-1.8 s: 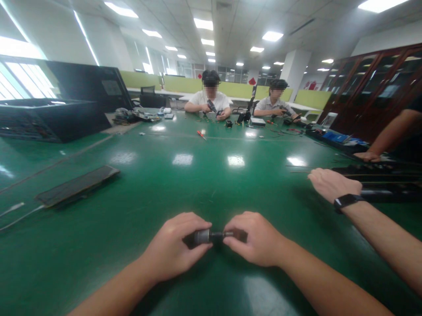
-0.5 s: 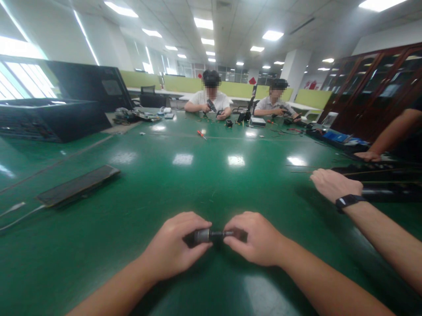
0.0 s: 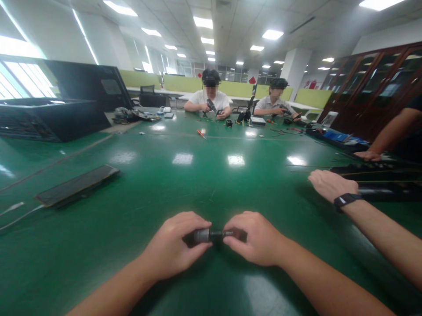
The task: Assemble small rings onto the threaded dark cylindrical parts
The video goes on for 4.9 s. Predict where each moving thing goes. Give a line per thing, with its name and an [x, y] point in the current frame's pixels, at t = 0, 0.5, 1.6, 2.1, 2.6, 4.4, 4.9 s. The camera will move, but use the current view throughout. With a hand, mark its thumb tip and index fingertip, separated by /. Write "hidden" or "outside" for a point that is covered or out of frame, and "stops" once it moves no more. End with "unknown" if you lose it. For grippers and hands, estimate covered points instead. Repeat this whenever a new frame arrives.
dark cylindrical shaft part with gray collar: [205, 235] [204, 234] [162, 192] [128, 199] [58, 214] [58, 214] hidden
small dark coiled ring: [232, 233] [232, 232] [235, 223] [231, 230] [218, 236] hidden hidden
left hand: [207, 241]/[213, 230] [207, 239]/[211, 228] [169, 197]/[164, 187] unknown
right hand: [226, 240]/[226, 238] [227, 240]/[227, 237] [230, 229]/[230, 228] [225, 237]/[226, 233] [216, 241]/[212, 244] [215, 256]/[212, 253] [216, 257]/[211, 253]

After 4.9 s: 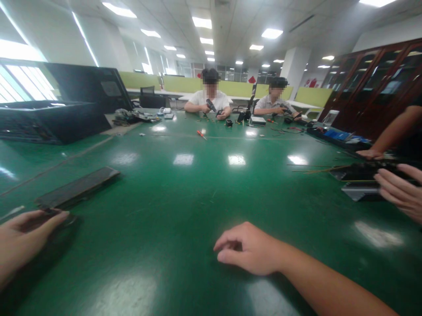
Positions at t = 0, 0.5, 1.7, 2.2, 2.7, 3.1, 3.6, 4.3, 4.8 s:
dark cylindrical shaft part with gray collar: hidden hidden [212, 245] [213, 245] [211, 243] [211, 244] [209, 243] [206, 238] [203, 234]
small dark coiled ring: hidden hidden [228, 243] [229, 245] [229, 243] [229, 244] [230, 242] [233, 237] [234, 233]
right hand: [217, 260]/[213, 255] [219, 256]/[214, 250] [225, 253]/[222, 247] [223, 254]/[223, 251] [225, 251]/[225, 248] [226, 252]/[227, 248] [228, 249]/[228, 246] [229, 245]/[229, 243] [230, 240]/[231, 239]

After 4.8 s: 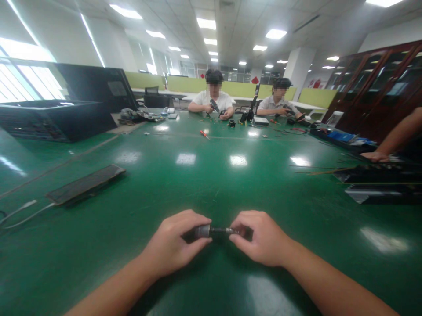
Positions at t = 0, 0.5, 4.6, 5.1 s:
dark cylindrical shaft part with gray collar: [206, 231] [202, 225] hidden [207, 218]
small dark coiled ring: [237, 231] [237, 229] hidden [215, 218]
left hand: [208, 237]/[211, 226] [203, 230]/[206, 218] unknown
right hand: [233, 238]/[233, 237] [233, 237]/[234, 236] [221, 268]/[217, 251] [241, 213]/[231, 203]

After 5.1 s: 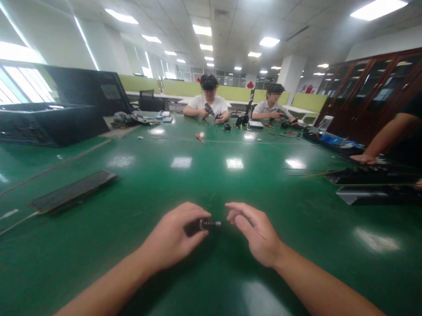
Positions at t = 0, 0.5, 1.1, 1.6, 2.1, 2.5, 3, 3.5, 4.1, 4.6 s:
dark cylindrical shaft part with gray collar: [200, 225] [201, 241] [210, 255] [209, 254] [208, 252] [207, 250] [205, 247] [204, 245] [201, 242] [201, 241]
small dark coiled ring: [209, 224] [212, 238] [224, 252] [225, 251] [226, 250] [226, 248] [228, 245] [230, 241] [232, 239] [232, 238]
left hand: [205, 230]/[211, 220] [203, 247]/[206, 237] [212, 261]/[219, 249] [210, 260]/[216, 249] [209, 259]/[214, 247] [208, 258]/[214, 246] [206, 255]/[212, 243] [206, 251]/[211, 240] [203, 247]/[209, 236] [202, 246]/[207, 234]
right hand: [235, 218]/[225, 209] [217, 259]/[213, 238] [220, 262]/[218, 257] [223, 261]/[220, 256] [223, 259]/[223, 254] [223, 255]/[225, 252] [224, 252]/[226, 250] [225, 248]/[227, 247] stops

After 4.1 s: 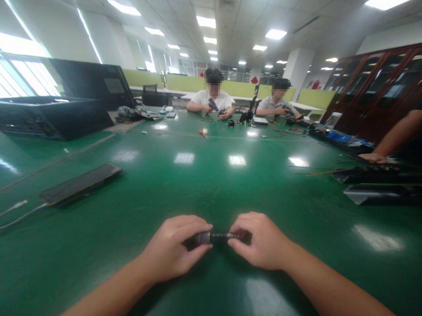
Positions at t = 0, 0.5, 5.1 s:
right hand: [231, 242]/[233, 241] [231, 242]/[233, 240] [223, 263]/[216, 243]

